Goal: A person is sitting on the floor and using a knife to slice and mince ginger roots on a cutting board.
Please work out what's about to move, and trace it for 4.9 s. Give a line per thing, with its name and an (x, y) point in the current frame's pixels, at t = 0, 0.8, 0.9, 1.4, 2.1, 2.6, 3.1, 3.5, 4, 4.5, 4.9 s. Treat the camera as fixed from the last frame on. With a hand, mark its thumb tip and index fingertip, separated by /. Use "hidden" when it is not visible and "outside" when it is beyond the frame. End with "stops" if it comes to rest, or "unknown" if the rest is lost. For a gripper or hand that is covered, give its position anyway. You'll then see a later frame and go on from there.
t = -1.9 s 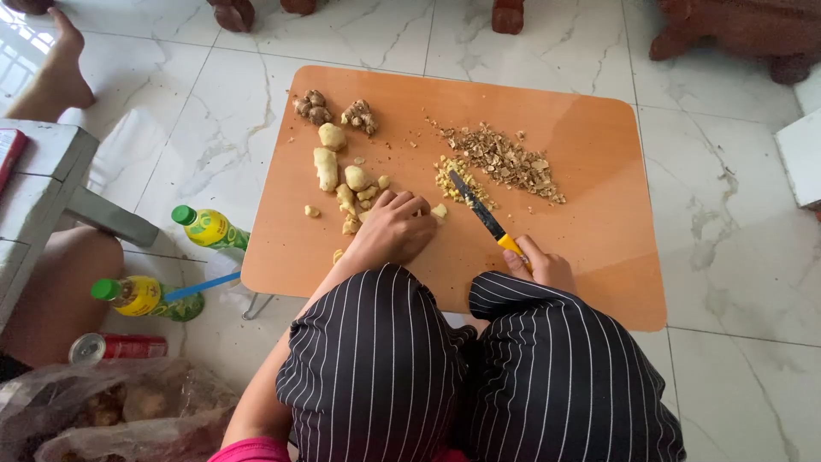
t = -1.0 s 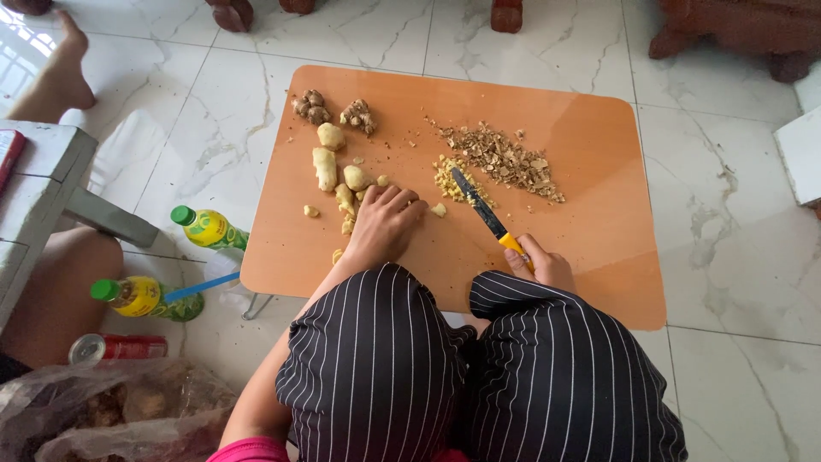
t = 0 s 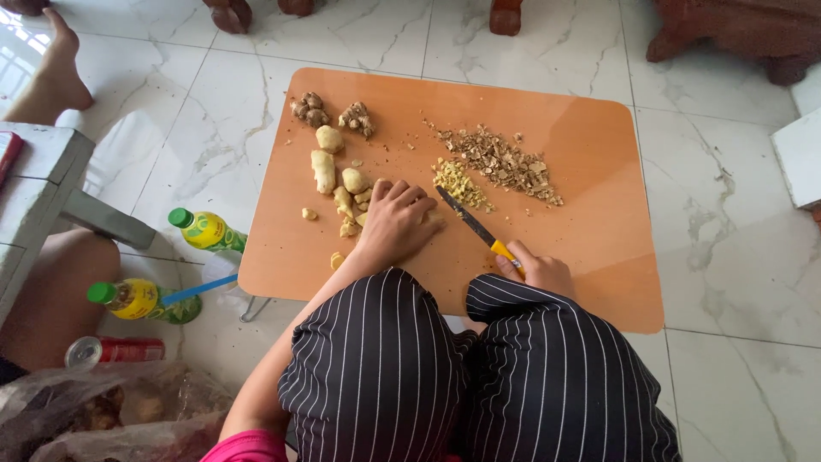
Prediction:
left hand: (442, 215)/(433, 207) (430, 216)/(426, 212) (430, 218)/(432, 214) (437, 219)/(430, 218) (437, 213)/(425, 214) (433, 214)/(425, 216) (427, 224)/(422, 223) (429, 219)/(422, 223) (421, 211)/(427, 208) (414, 221)/(416, 215) (421, 217)/(418, 216)

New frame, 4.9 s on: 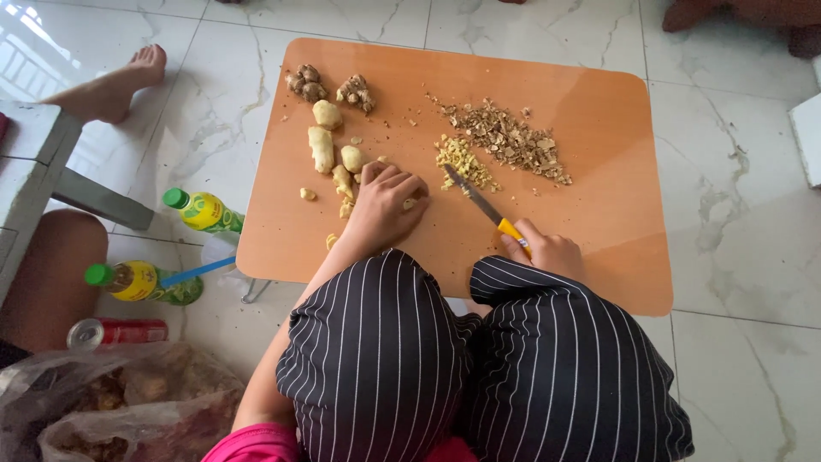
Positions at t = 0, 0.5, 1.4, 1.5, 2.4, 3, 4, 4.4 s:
knife with yellow handle: (491, 214) (487, 223) (481, 224) (482, 223) (478, 221) (480, 217) (475, 224) (481, 214)
small peeled ginger slice: (409, 204) (435, 195) hidden hidden hidden (434, 191) stops

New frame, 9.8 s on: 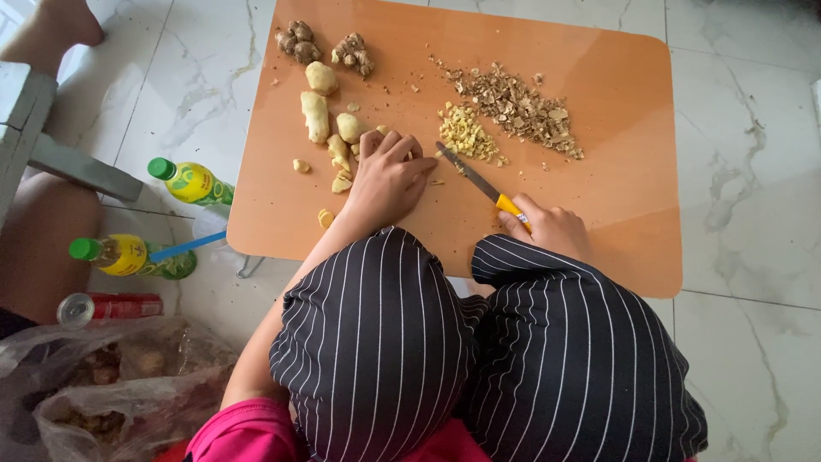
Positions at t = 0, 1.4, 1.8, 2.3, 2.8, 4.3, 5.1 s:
left hand: (426, 169)/(429, 166) (434, 175)/(437, 165) (436, 162)/(429, 164) (424, 172)/(430, 170) (423, 176)/(428, 174) (422, 184)/(421, 182) (423, 186)/(420, 183)

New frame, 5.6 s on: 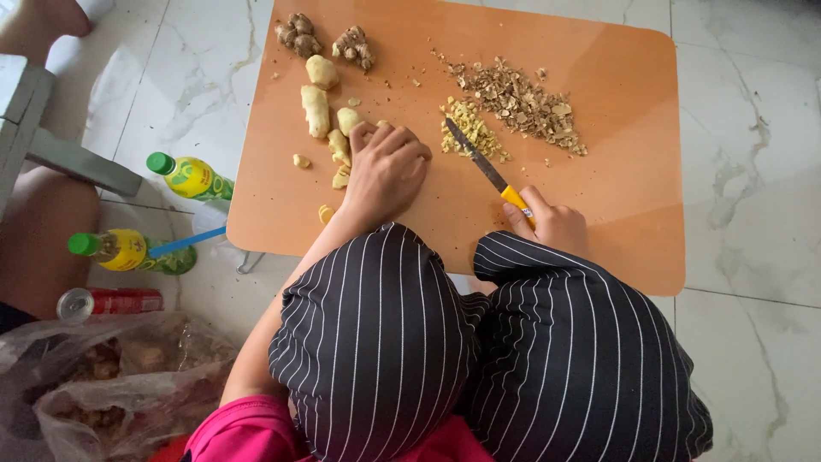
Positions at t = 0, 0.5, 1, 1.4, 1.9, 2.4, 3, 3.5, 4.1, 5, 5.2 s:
knife with yellow handle: (494, 177) (476, 200) (491, 184) (489, 185) (489, 182) (485, 184) stops
round peeled ginger slice: (409, 147) (409, 147) (417, 157) (424, 164) (441, 162) stops
left hand: (422, 158)/(426, 158) (403, 146)/(408, 133) (414, 148)/(417, 151) (427, 173)/(426, 156) (435, 170)/(432, 153) (442, 168)/(429, 163) (443, 168)/(429, 168) (442, 169)/(432, 166) (442, 168)/(432, 168) (432, 160)/(450, 150) (430, 164)/(449, 151)

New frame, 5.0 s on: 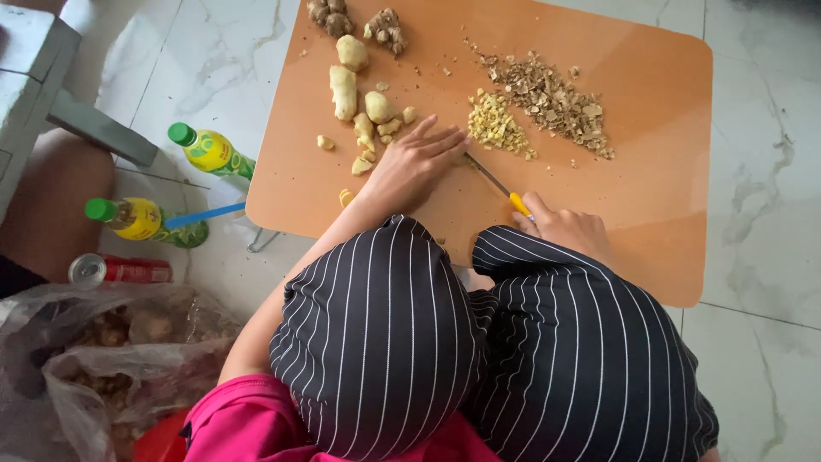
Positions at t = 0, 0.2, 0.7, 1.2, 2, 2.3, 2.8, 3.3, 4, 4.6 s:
knife with yellow handle: (499, 186) (500, 184) (498, 185) (500, 185) (500, 182) (499, 183) (497, 185) (500, 185) (510, 173) (510, 173)
left hand: (449, 151)/(469, 142) (446, 155)/(466, 143) (449, 152)/(463, 124) (445, 151)/(465, 123) (439, 150)/(456, 140) (447, 147)/(454, 141) (450, 153)/(460, 129) (440, 141)/(458, 139) (444, 162)/(451, 154) (439, 147)/(454, 139)

